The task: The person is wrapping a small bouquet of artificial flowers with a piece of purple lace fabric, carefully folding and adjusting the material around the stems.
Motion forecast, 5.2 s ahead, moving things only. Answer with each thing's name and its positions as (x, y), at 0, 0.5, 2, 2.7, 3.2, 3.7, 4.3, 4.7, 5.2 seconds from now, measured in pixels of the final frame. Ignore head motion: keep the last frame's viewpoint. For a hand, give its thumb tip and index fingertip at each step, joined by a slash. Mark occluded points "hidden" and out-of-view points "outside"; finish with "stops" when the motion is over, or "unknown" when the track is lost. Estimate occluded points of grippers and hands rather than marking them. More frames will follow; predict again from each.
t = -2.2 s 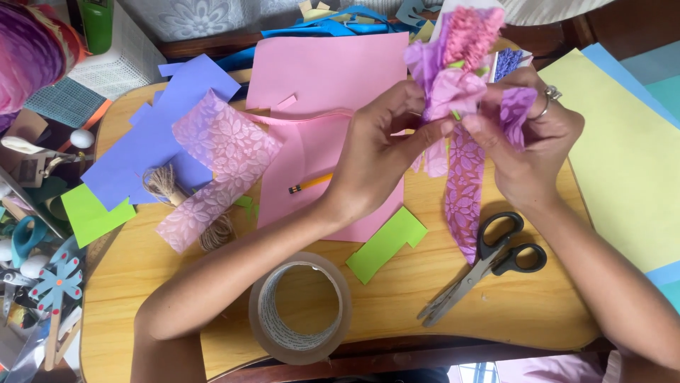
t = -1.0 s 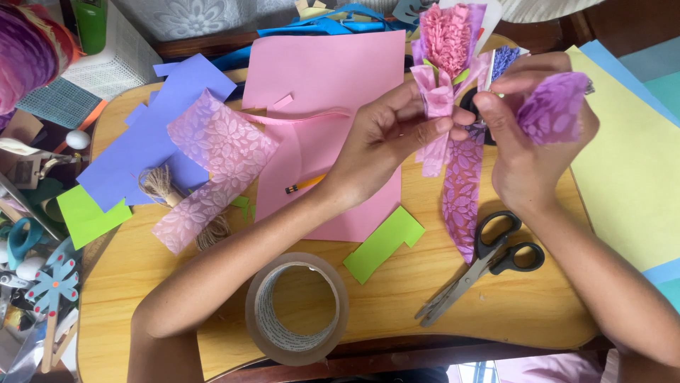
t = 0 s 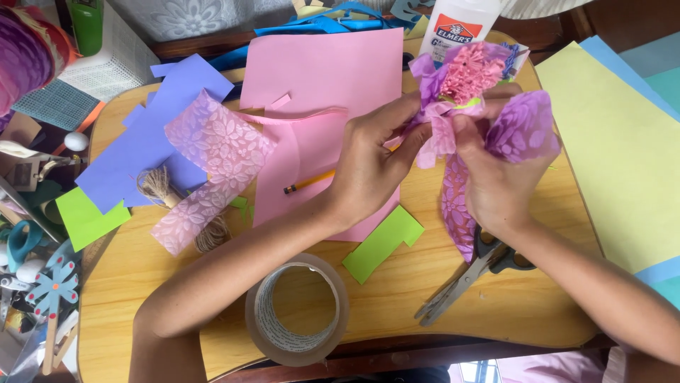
small pink flower bouquet in lace wrap: (454, 98) (430, 73) (464, 90) (443, 87) (434, 80) (428, 71) (432, 77) (436, 86) (426, 78)
purple lace fabric piece: (523, 128) (540, 96) (536, 145) (531, 115) (552, 79) (530, 79) (518, 85) (489, 77) (475, 69)
left hand: (433, 124)/(443, 115) (435, 120)/(449, 94) (446, 130)/(447, 120) (450, 135)/(457, 106) (438, 118)/(457, 112) (426, 109)/(442, 87) (431, 113)/(427, 106) (439, 121)/(430, 117) (430, 109)/(430, 97)
right hand: (458, 114)/(475, 112) (476, 92)/(483, 65) (480, 98)/(495, 103) (457, 111)/(473, 103) (477, 95)/(470, 85) (472, 111)/(471, 103) (477, 102)/(473, 99) (450, 104)/(471, 99) (443, 112)/(448, 102)

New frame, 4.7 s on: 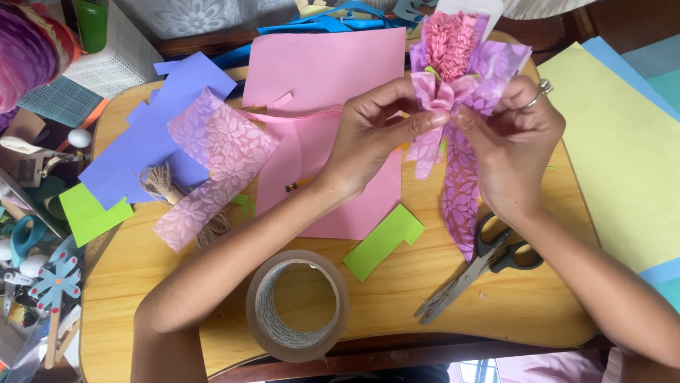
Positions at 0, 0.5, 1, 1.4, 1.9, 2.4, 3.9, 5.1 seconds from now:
purple lace fabric piece: (492, 77) (478, 69) (483, 76) (471, 66) (473, 65) (472, 72) (466, 99) (463, 96)
left hand: (441, 120)/(433, 116) (432, 108)/(432, 96) (438, 120)/(439, 107) (432, 110)/(430, 98) (432, 113)/(429, 77) (429, 111)/(433, 89) (431, 120)/(430, 73) (432, 117)/(434, 73)
right hand: (452, 103)/(474, 99) (445, 111)/(451, 102) (457, 109)/(474, 92) (441, 111)/(446, 95) (451, 98)/(460, 86) (430, 106)/(441, 99) (434, 121)/(429, 106) (437, 124)/(449, 95)

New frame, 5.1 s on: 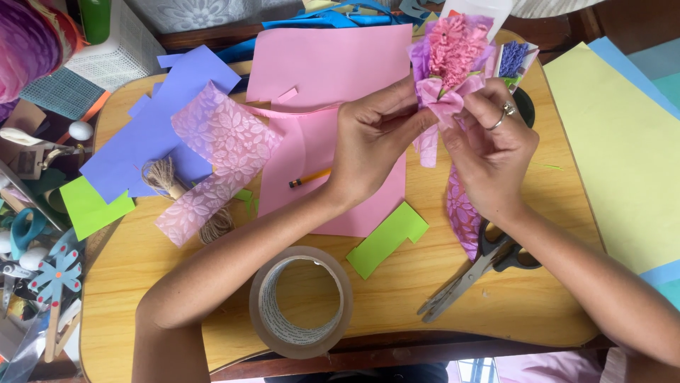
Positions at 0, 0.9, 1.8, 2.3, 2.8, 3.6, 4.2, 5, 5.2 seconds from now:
small pink flower bouquet in lace wrap: (445, 81) (374, 63) (380, 71) (377, 75) (421, 64) (433, 70) (444, 71) (437, 67) (436, 67)
purple lace fabric piece: (471, 94) (464, 82) (435, 112) (433, 111) (445, 104) (459, 96) (472, 82) (466, 76) (469, 72)
left hand: (440, 114)/(443, 69) (419, 96)/(408, 86) (435, 93)/(438, 83) (430, 87)/(428, 57) (421, 103)/(404, 26) (404, 109)/(422, 72) (438, 102)/(452, 76) (436, 101)/(431, 82) (437, 101)/(428, 83)
right hand: (443, 121)/(457, 92) (454, 110)/(443, 102) (429, 126)/(430, 116) (427, 130)/(432, 118) (442, 104)/(439, 102) (457, 94)/(461, 96) (465, 90)/(473, 84) (441, 116)/(452, 96) (456, 102)/(468, 87)

